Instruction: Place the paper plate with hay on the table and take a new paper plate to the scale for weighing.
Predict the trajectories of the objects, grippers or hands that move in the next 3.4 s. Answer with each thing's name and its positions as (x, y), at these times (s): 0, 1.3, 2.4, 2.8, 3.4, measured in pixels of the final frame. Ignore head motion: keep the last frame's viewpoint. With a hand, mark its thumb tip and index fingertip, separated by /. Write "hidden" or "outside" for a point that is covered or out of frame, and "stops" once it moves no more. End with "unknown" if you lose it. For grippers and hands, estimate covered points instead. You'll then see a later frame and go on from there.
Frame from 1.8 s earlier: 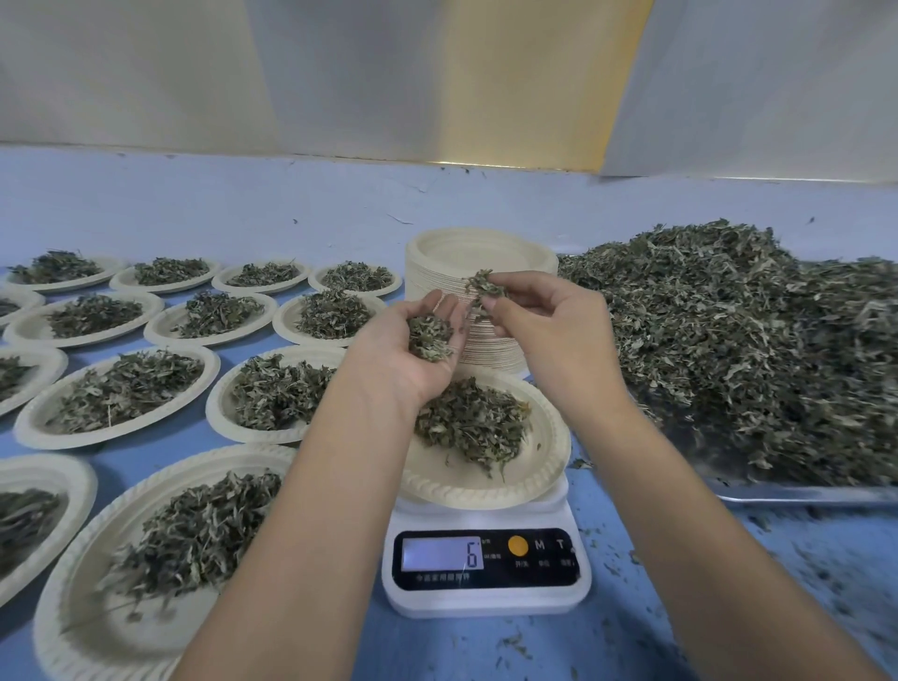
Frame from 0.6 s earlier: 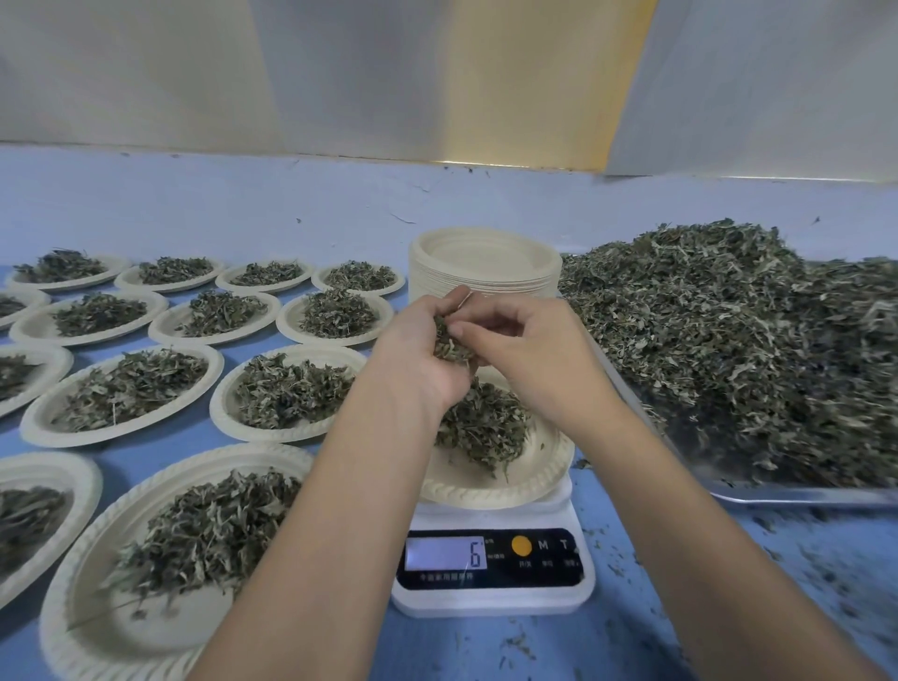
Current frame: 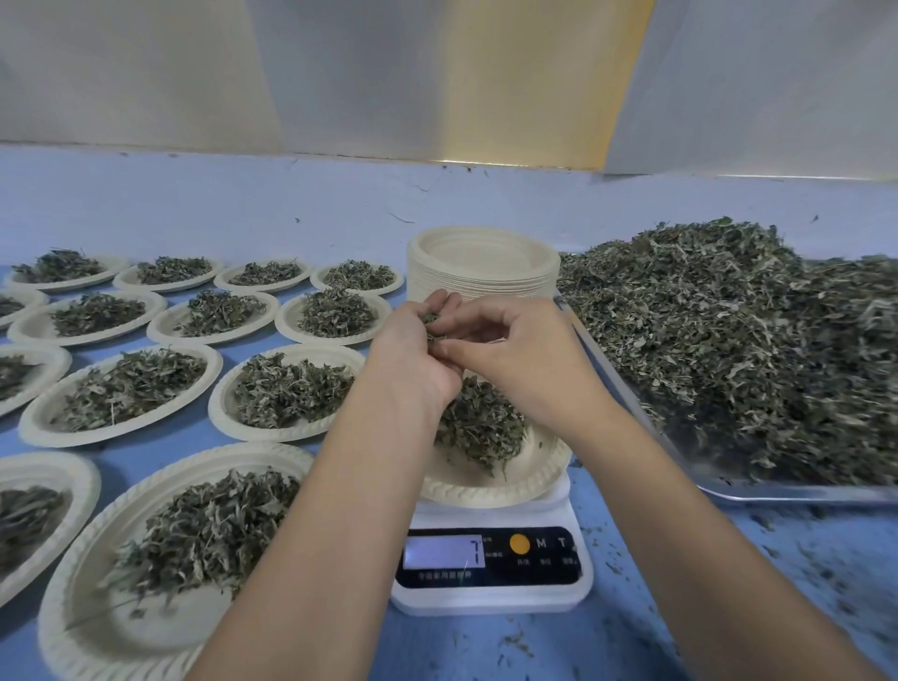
left hand: (442, 302)/(457, 288) (684, 318)/(685, 333) (553, 286)/(573, 277) (392, 308)/(414, 295) (383, 365)/(398, 349)
right hand: (434, 350)/(429, 327) (697, 334)/(683, 334) (584, 309)/(574, 279) (546, 333)/(523, 314) (535, 361)/(512, 343)

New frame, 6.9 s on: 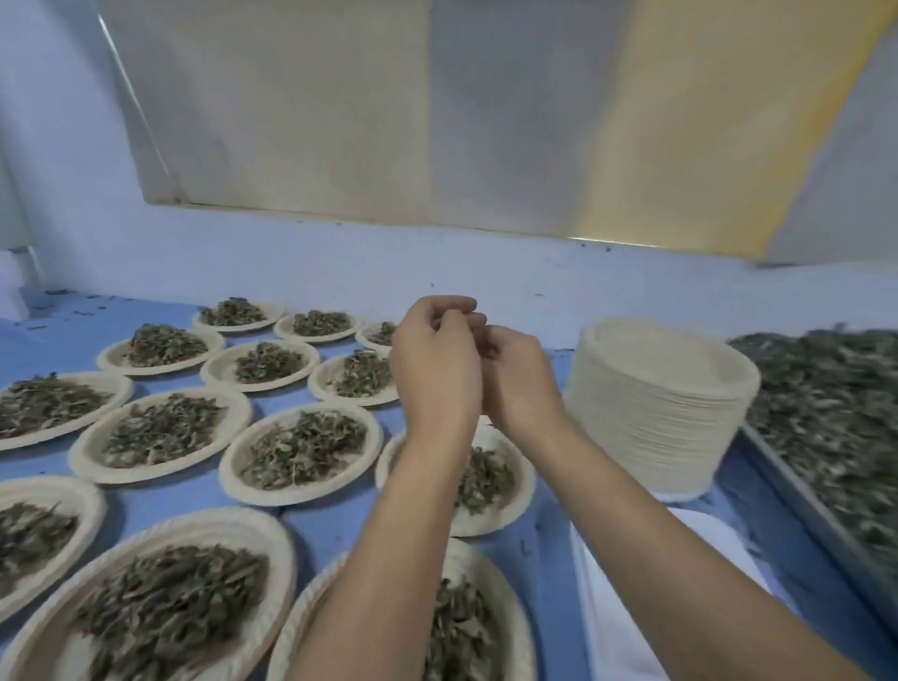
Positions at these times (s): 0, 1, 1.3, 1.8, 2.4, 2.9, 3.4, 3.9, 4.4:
beige paper plate: (668, 359) (681, 349) (669, 329) (698, 393) (685, 547) (695, 579) (709, 584) stops
left hand: (446, 323)/(477, 306) (575, 386)/(612, 372) (586, 376)/(603, 368) (594, 393)/(598, 381) (576, 487)/(567, 495) (567, 488)/(559, 524) (618, 449)/(609, 469) (834, 429)/(817, 458) (804, 366)/(795, 394)
right hand: (464, 358)/(449, 363) (654, 373)/(633, 371) (652, 392)/(634, 361) (795, 379)/(806, 330) (752, 506)/(762, 526) (759, 514)/(808, 548) (850, 497)/(842, 523) (853, 548)/(869, 549) (739, 404)/(721, 378)

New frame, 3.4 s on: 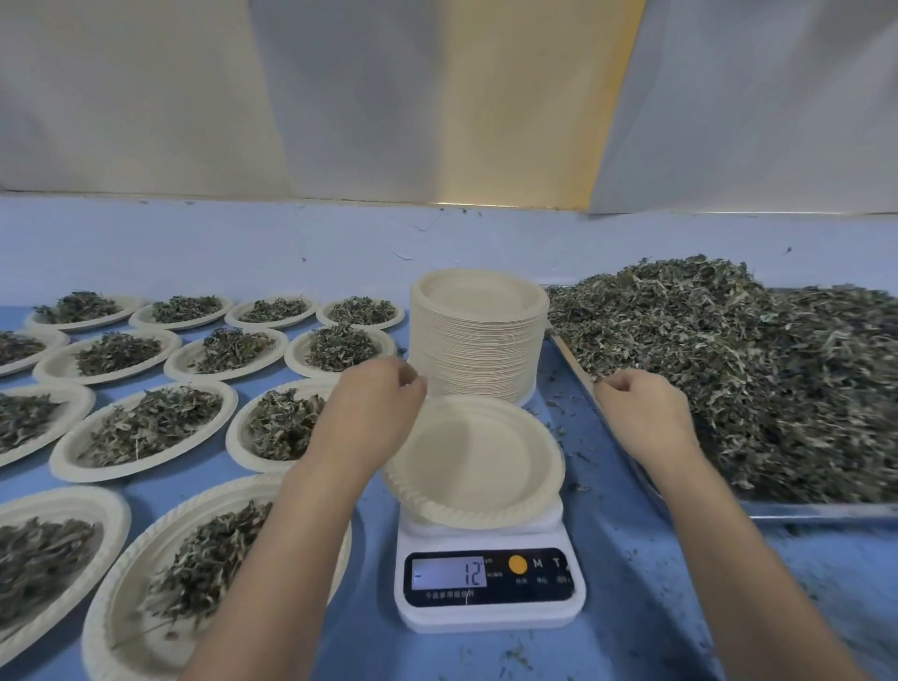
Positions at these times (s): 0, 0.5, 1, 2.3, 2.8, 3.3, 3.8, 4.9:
handful of dried leaves: hidden hidden hidden hidden hidden (644, 362) (645, 344) (466, 392)
left hand: (417, 372)/(417, 391) (561, 328)/(560, 354) (549, 285)/(552, 309) (559, 346)/(559, 365) (578, 366)/(581, 389) (609, 357)/(604, 369) (584, 336)/(602, 344) (422, 335)/(460, 341)
right hand: (605, 384)/(604, 405) (628, 427)/(641, 426) (559, 332)/(549, 313) (601, 371)/(605, 351) (640, 404)/(621, 397) (656, 344)/(665, 336) (665, 311)/(678, 302) (454, 377)/(449, 355)

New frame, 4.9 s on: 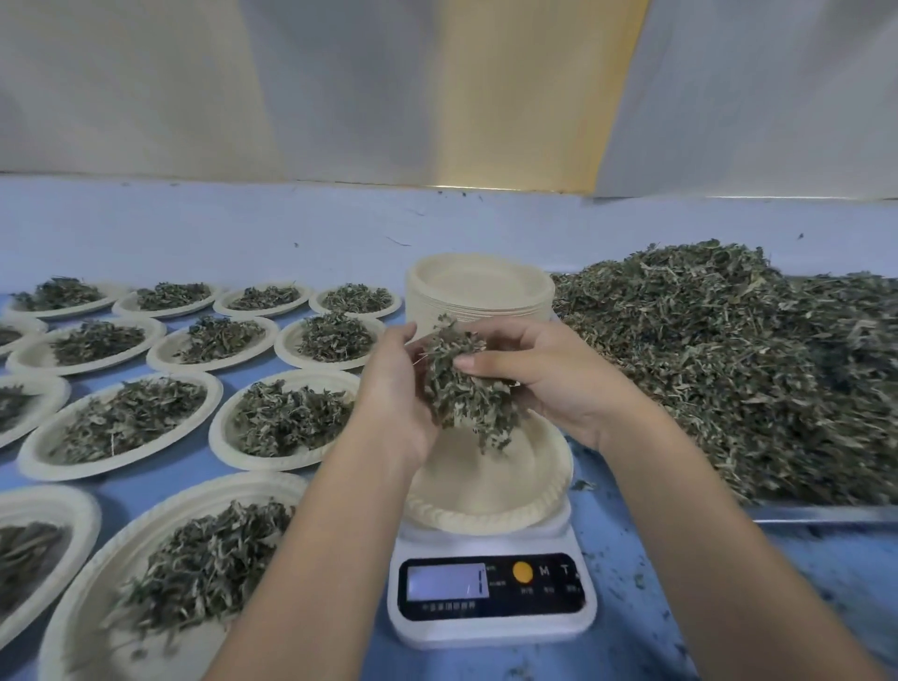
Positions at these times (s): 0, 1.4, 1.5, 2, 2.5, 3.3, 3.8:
handful of dried leaves: (467, 385) (471, 445) stops
left hand: (419, 322)/(460, 329) (374, 334)/(396, 340) (376, 336)/(396, 340) (388, 333)/(409, 340) (392, 331)/(424, 343) (423, 326)/(445, 330) (424, 327)/(449, 326)
right hand: (453, 368)/(448, 344) (442, 396)/(449, 376) (463, 376)/(460, 363) (468, 372)/(453, 369) (426, 366)/(433, 365) (454, 399)/(456, 382) (475, 337)/(469, 348)

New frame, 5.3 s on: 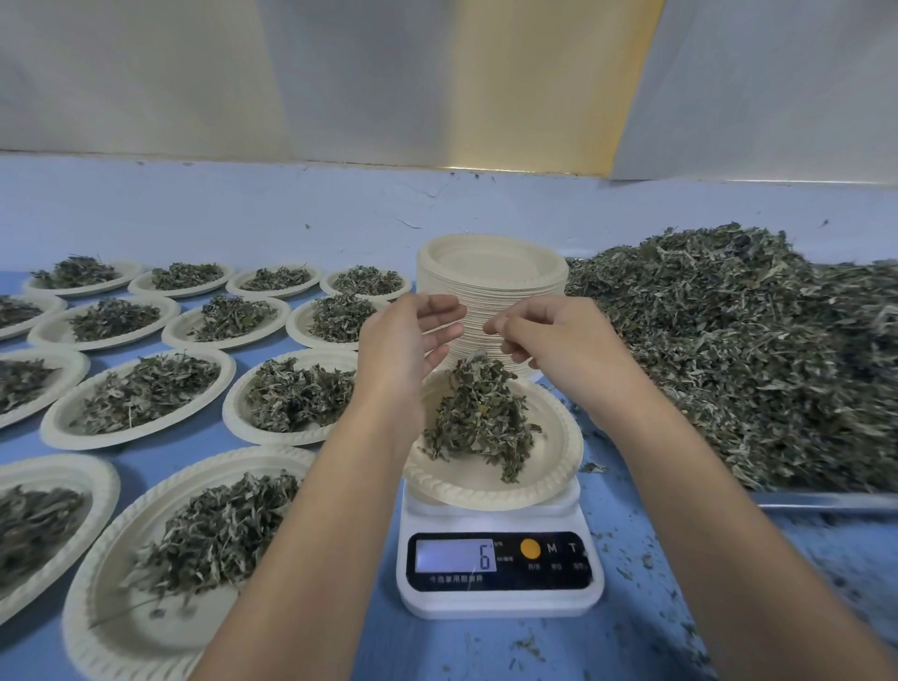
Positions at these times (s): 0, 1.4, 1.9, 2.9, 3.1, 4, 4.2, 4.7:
beige paper plate: (492, 441) (492, 441) (488, 437) (217, 347) (111, 342) outside outside outside
handful of dried leaves: (480, 416) (480, 416) (481, 420) (209, 332) (98, 330) outside outside outside
left hand: (424, 300)/(458, 297) (389, 317)/(418, 304) (385, 349)/(385, 342) (116, 336)/(117, 303) outside outside outside outside
right hand: (497, 320)/(482, 331) (552, 343)/(531, 323) (560, 367)/(538, 346) (299, 296)/(292, 301) (186, 323)/(187, 328) (17, 246)/(26, 265) (18, 257)/(5, 260) (47, 263)/(41, 261)

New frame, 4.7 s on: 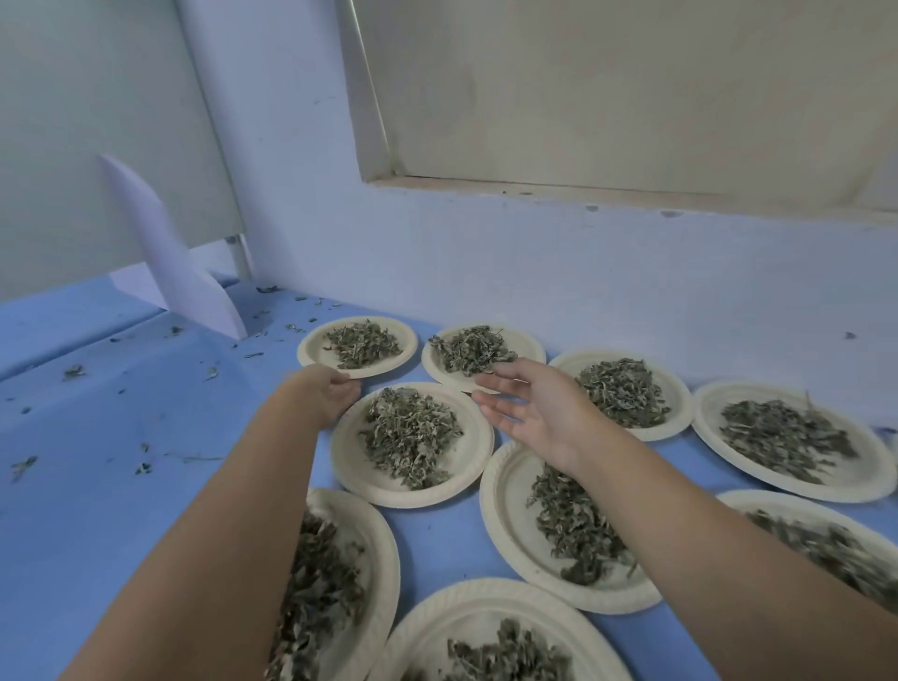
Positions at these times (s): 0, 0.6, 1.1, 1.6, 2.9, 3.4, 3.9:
beige paper plate: (358, 347) (382, 333) stops
handful of dried leaves: (361, 343) (381, 331) (381, 331) (381, 331) (381, 331) (381, 331) hidden
left hand: (343, 385)/(346, 384) (347, 364)/(356, 364) (468, 361)/(492, 352) unknown
right hand: (493, 372)/(489, 371) (529, 368)/(519, 360) (641, 410)/(626, 395) unknown

